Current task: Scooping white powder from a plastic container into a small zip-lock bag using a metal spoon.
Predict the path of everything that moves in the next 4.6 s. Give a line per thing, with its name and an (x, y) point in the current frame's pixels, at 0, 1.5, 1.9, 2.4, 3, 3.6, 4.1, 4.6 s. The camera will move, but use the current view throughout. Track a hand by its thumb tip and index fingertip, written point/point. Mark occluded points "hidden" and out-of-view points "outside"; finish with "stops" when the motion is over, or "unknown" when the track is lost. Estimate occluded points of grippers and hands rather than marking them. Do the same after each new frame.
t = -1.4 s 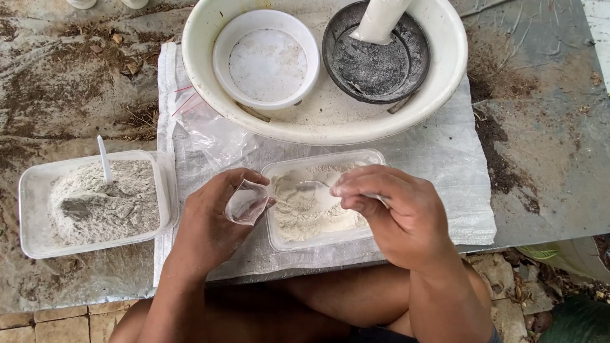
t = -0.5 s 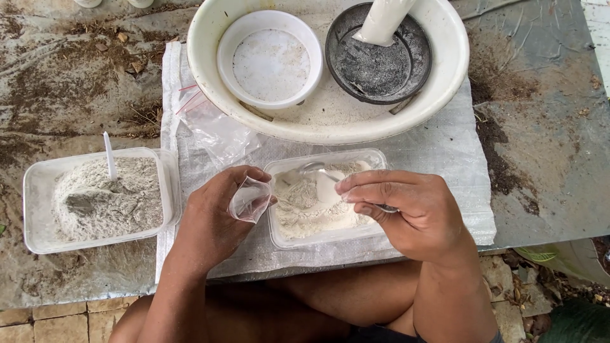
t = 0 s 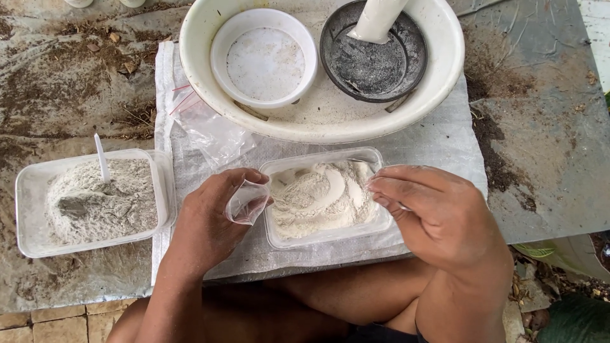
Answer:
metal spoon: (374, 191) (325, 210) (334, 215) (310, 214) (312, 205) (353, 182) (332, 197) (358, 177)
small clear zip-lock bag: (247, 203) (252, 205) (252, 204) (253, 205) (252, 205) (250, 205) (256, 208) (260, 208)
left hand: (268, 209)/(259, 179) (267, 209)/(263, 185) (267, 212)/(263, 186) (264, 215)/(264, 185) (267, 213)/(263, 187) (267, 210)/(263, 186) (271, 212)/(269, 190) (277, 213)/(269, 185)
right hand: (380, 204)/(373, 184) (300, 227)/(310, 213) (328, 217)/(337, 209) (312, 201)/(315, 190) (314, 193)/(321, 181) (365, 172)/(367, 155) (334, 183)/(334, 160) (371, 164)/(373, 134)

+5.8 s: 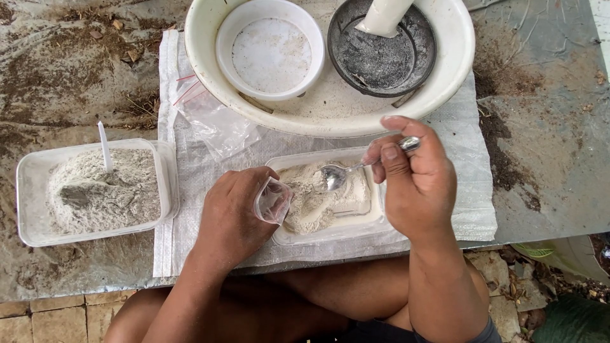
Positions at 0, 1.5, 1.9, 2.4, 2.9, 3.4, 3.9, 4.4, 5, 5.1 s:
metal spoon: (363, 165) (338, 171) (361, 181) (346, 192) (357, 169) (344, 170) (360, 184) (364, 178) (337, 168) (332, 171)
right hand: (383, 147)/(384, 122) (357, 161)/(357, 138) (410, 173)/(414, 146) (398, 222)/(404, 198) (378, 170)/(384, 154) (361, 160)/(362, 141) (413, 183)/(419, 155) (411, 185)/(412, 161) (360, 165)/(360, 151) (352, 165)/(350, 152)

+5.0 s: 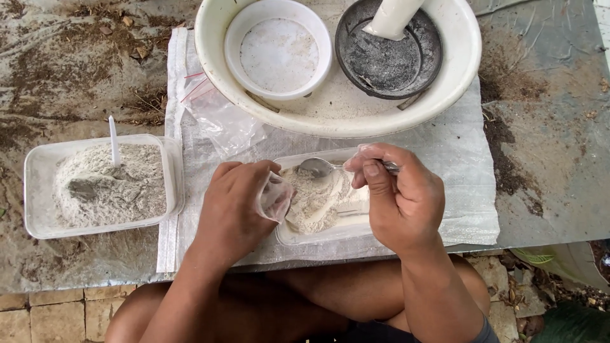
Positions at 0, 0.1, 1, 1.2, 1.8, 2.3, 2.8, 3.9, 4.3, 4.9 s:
metal spoon: (341, 168) (337, 171) (354, 185) (395, 168) (387, 164) (356, 185) (370, 174) (375, 176) (307, 198) (348, 170)
left hand: (287, 194)/(279, 170) (287, 199)/(279, 171) (288, 203)/(280, 170) (288, 201)/(280, 169) (287, 205)/(280, 170) stops
right hand: (364, 165)/(365, 151) (356, 166)/(355, 153) (398, 199)/(392, 178) (427, 152)/(425, 139) (412, 149)/(413, 134) (399, 185)/(400, 157) (409, 171)/(404, 152) (424, 166)/(426, 145) (337, 223)/(334, 209) (367, 163)/(363, 150)

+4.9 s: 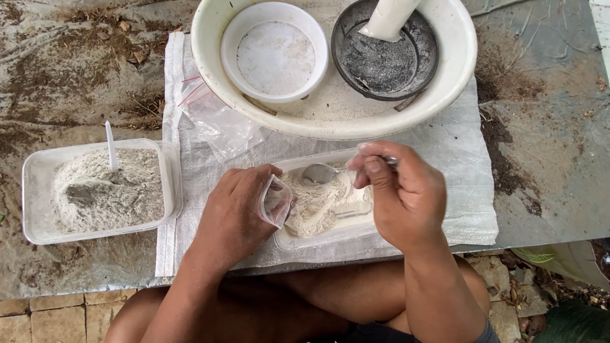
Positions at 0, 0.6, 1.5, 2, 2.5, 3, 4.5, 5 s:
metal spoon: (345, 170) (338, 175) (331, 191) (344, 171) (349, 172) (311, 198) (354, 172) (361, 188)
right hand: (364, 163)/(361, 150) (359, 162)/(354, 150) (368, 203)/(366, 188) (370, 163)/(366, 151) (374, 160)/(370, 144) (339, 213)/(334, 199) (383, 151)/(368, 147) (418, 181)/(411, 159)

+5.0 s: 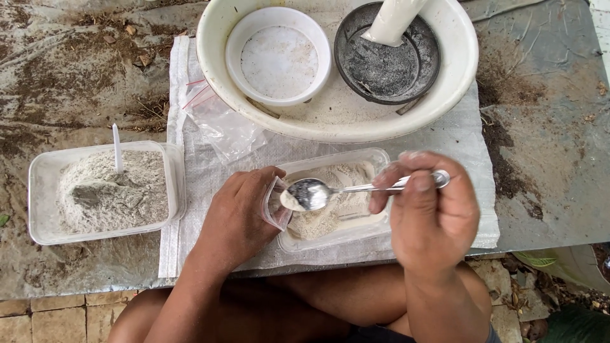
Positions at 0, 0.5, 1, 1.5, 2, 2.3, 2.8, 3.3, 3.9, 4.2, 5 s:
metal spoon: (362, 189) (391, 175) (358, 175) (375, 170) (387, 167) (370, 182) (356, 186) (367, 171) (357, 173) (363, 170) (297, 212)
small clear zip-lock bag: (276, 205) (280, 204) (280, 205) (280, 204) (280, 204) (278, 204) (280, 203) (218, 182) (277, 203) stops
left hand: (286, 212)/(279, 172) (291, 208)/(282, 174) (289, 209)/(280, 174) (289, 210)/(281, 173) (289, 210)/(279, 174) (291, 206)/(281, 173) (292, 208)/(282, 173) (252, 177)/(232, 155) (290, 206)/(282, 173) (290, 208)/(281, 172) (283, 213)/(279, 170)
right hand: (418, 182)/(411, 161) (428, 177)/(428, 162) (375, 169)/(374, 154) (401, 153)/(399, 144) (424, 145)/(418, 137) (427, 168)/(418, 152) (406, 203)/(404, 185) (399, 160)/(396, 153) (380, 163)/(376, 152) (392, 155)/(388, 144) (312, 236)/(314, 223)

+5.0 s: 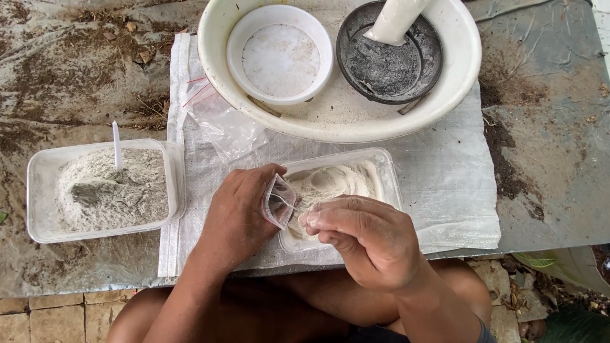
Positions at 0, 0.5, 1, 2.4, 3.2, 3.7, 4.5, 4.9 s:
metal spoon: (299, 212) (362, 173) (345, 175) (326, 182) (330, 185) (337, 185) (364, 177) (366, 189)
small clear zip-lock bag: (278, 202) (265, 194) (276, 199) (261, 191) (264, 193) (273, 197) stops
left hand: (284, 212)/(281, 169) (289, 199)/(272, 166) (289, 205)/(282, 170) (283, 194)/(268, 164) (285, 195)/(271, 170) (286, 203)/(274, 172) (286, 203)/(277, 172) (290, 207)/(281, 170)
right hand: (314, 236)/(316, 223) (397, 165)/(394, 153) (366, 165)/(364, 153) (331, 206)/(329, 195) (351, 186)/(341, 179) (360, 174)/(349, 168) (409, 158)/(397, 147) (429, 180)/(423, 163)

